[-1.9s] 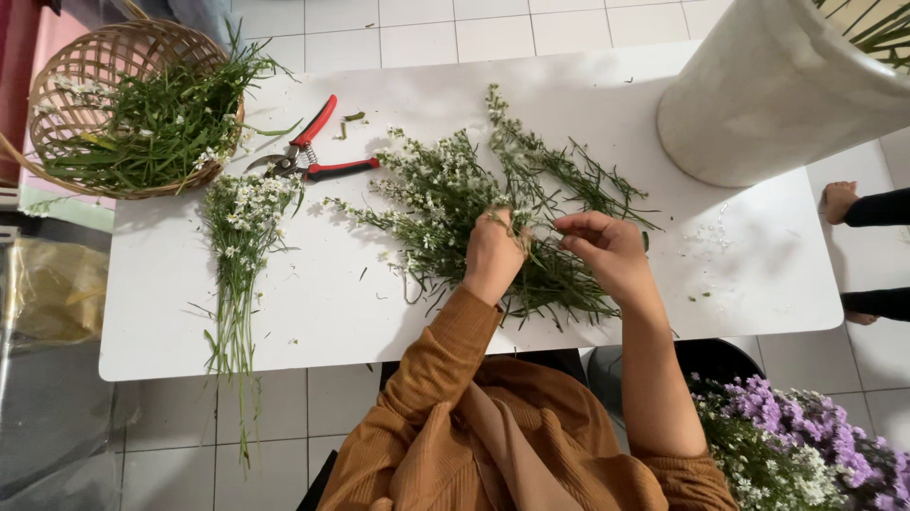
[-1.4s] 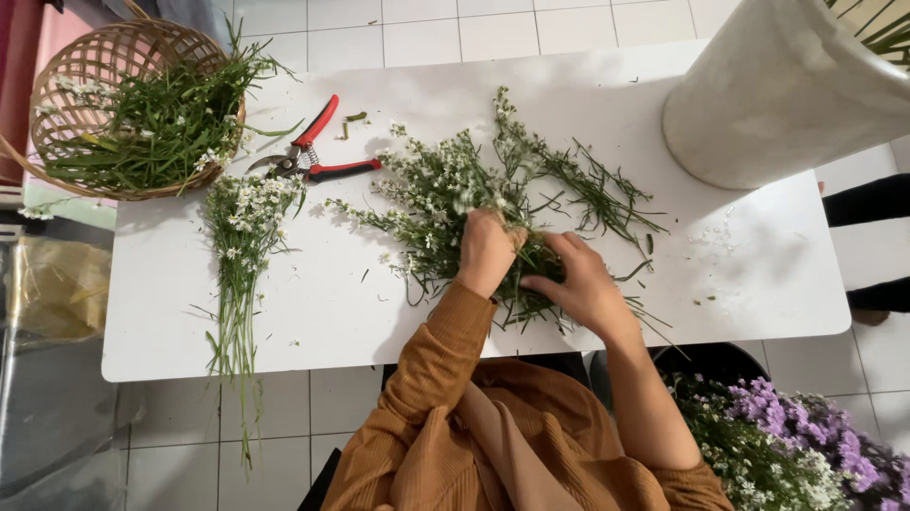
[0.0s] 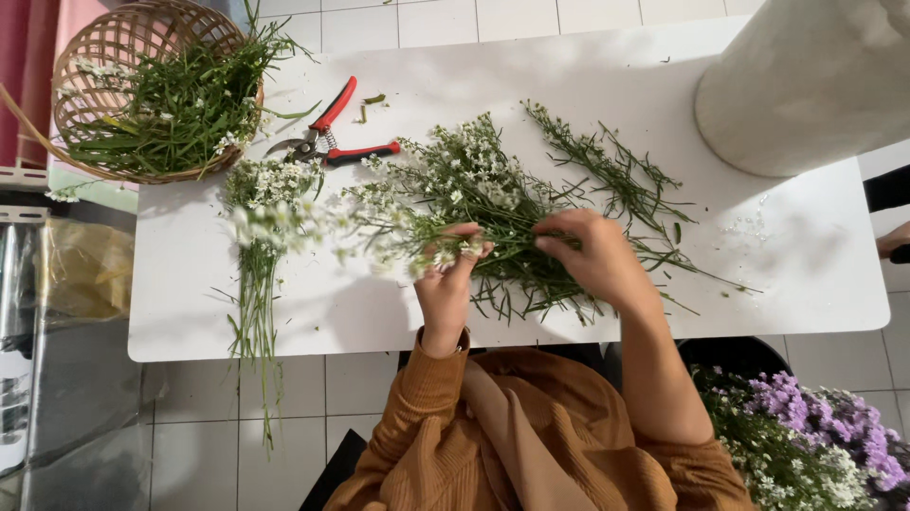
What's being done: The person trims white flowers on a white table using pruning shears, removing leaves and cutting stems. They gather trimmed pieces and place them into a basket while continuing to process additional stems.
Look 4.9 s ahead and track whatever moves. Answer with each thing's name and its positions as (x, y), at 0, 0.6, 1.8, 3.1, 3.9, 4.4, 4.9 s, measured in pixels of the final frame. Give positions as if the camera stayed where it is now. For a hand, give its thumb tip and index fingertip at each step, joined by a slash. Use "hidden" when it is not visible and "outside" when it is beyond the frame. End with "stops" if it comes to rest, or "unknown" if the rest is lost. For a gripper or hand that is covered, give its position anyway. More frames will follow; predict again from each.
white flower stem: (391, 238) (398, 255) (401, 250) (375, 255) (411, 226) (479, 181) (402, 124)
left hand: (480, 239)/(475, 229) (453, 247)/(442, 242) (455, 237)/(448, 237) (438, 236)/(428, 234) (527, 226)/(518, 234) (544, 215)/(536, 228) (498, 191)/(492, 203)
right hand: (537, 246)/(532, 229) (541, 250)/(536, 247) (526, 237)/(527, 209) (602, 221)/(625, 190) (531, 236)/(534, 236) (547, 219)/(549, 230) (573, 218)/(584, 184)

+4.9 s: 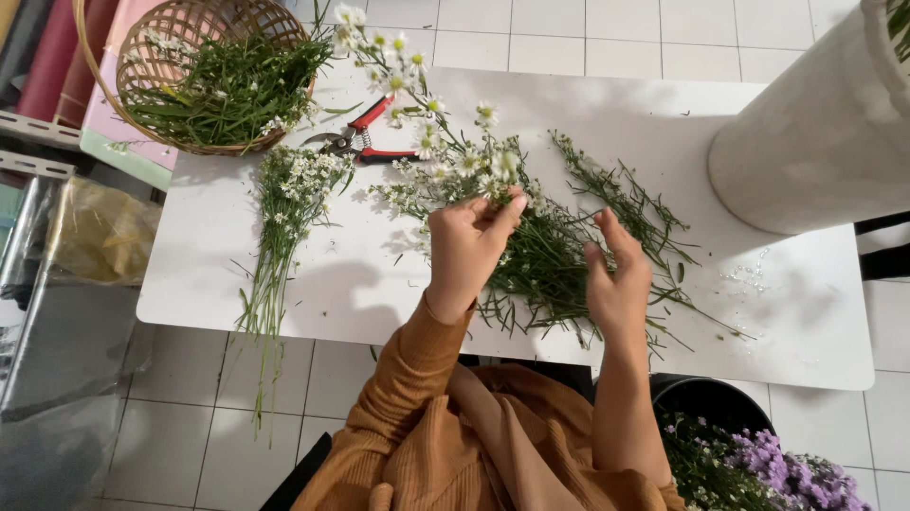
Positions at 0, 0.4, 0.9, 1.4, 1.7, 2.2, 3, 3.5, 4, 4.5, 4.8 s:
white flower stem: (448, 131) (478, 181) (459, 139) (495, 161) (579, 150) (268, 212) hidden hidden hidden hidden hidden
slender white flower stem: hidden hidden hidden hidden hidden hidden hidden (572, 179) (573, 186) (474, 230) (445, 218)
left hand: (526, 204)/(517, 215) (552, 222)/(555, 226) (519, 202)/(527, 212) (555, 227)/(560, 201) (548, 225)/(561, 219) (253, 273)/(250, 248) (507, 288)/(510, 266) (504, 275)/(506, 271) (522, 251)/(514, 227) (532, 223)/(535, 227) (486, 210)/(487, 220)
right hand: (588, 242)/(602, 212) (572, 232)/(567, 230) (576, 238)/(562, 223) (590, 242)/(589, 258) (579, 250)/(574, 248) (639, 266)/(633, 259) (555, 245)/(560, 225) (613, 234)/(626, 209) (605, 225)/(602, 212) (533, 244)/(540, 215) (534, 236)/(529, 235)

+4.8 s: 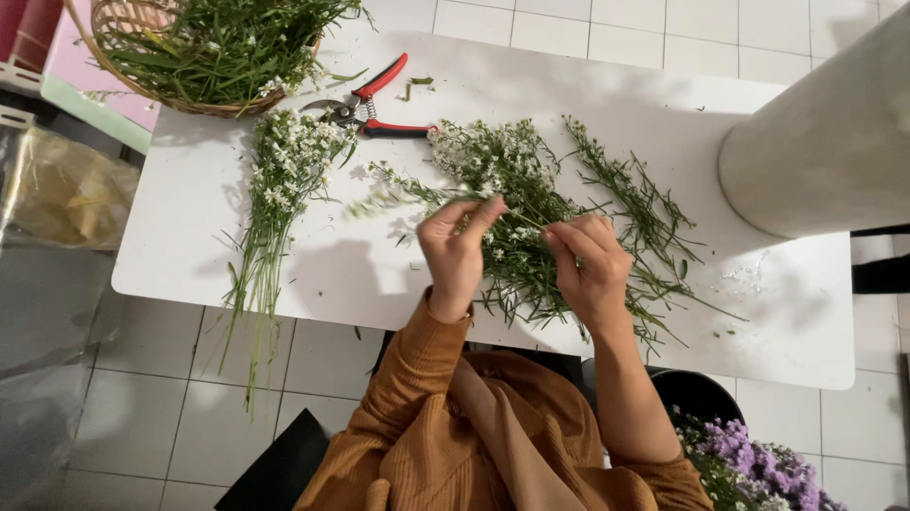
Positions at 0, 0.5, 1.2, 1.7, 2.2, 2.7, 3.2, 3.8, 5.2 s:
slender white flower stem: (455, 203) (401, 179) (396, 217) (274, 199) (270, 199) hidden hidden hidden hidden
white daisy sprig: hidden hidden hidden hidden hidden hidden hidden (513, 256) (514, 193)
leafy stem with small buds: (614, 182) (614, 182) (614, 182) (614, 182) (614, 182) (614, 182) (614, 182) (618, 164) (579, 148)
left hand: (500, 197)/(501, 208) (436, 176)/(433, 185) (484, 241)/(503, 236) (252, 261)/(229, 234) (258, 261)/(240, 234) (466, 257)/(463, 246) (526, 272)/(511, 244) (522, 277)/(510, 252) (559, 199)/(543, 183)
right hand: (547, 228)/(543, 226) (574, 246)/(572, 245) (506, 272)/(504, 256) (597, 266)/(600, 239) (632, 243)/(635, 235) (578, 234)/(591, 200) (550, 281)/(546, 258) (641, 195)/(637, 189) (595, 227)/(604, 213)

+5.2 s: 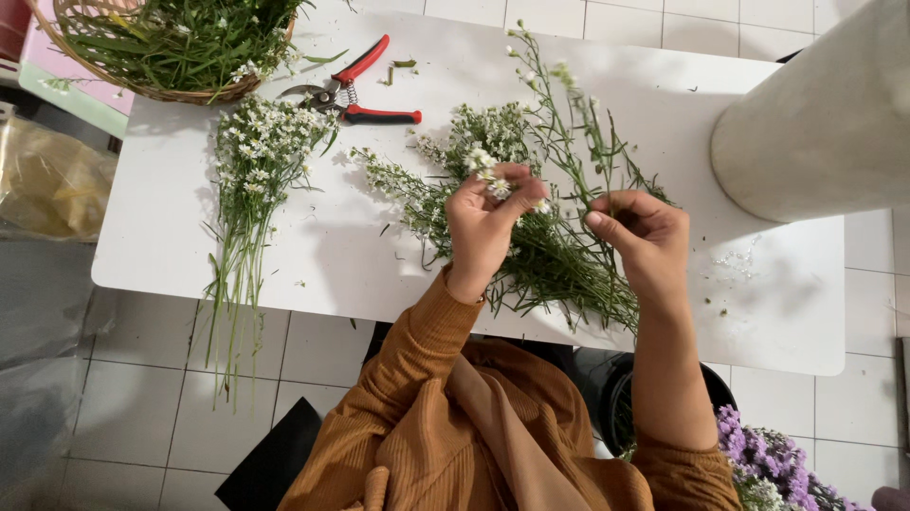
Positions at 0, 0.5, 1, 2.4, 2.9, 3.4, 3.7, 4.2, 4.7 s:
white daisy sprig: (498, 182) (490, 172) (492, 178) (470, 176) (467, 168) (481, 151) (465, 140) (422, 125) (339, 123)
leafy stem with small buds: (566, 135) (621, 146) (547, 179) (553, 155) (511, 149) (514, 132) (488, 132) (455, 126) (380, 120)
left hand: (543, 188)/(528, 172) (522, 167)/(507, 151) (529, 176)/(515, 158) (531, 213)/(532, 202) (534, 198)/(540, 197) (540, 177)/(538, 191) (516, 170)/(524, 168) (483, 153)/(486, 135) (437, 140)/(438, 120)
right hand: (582, 217)/(592, 202) (633, 200)/(620, 201) (561, 232)/(556, 220) (537, 227)/(549, 208) (529, 212)/(519, 206) (518, 227)/(522, 199) (518, 213)/(516, 222) (545, 225)/(540, 228) (575, 227)/(568, 227)

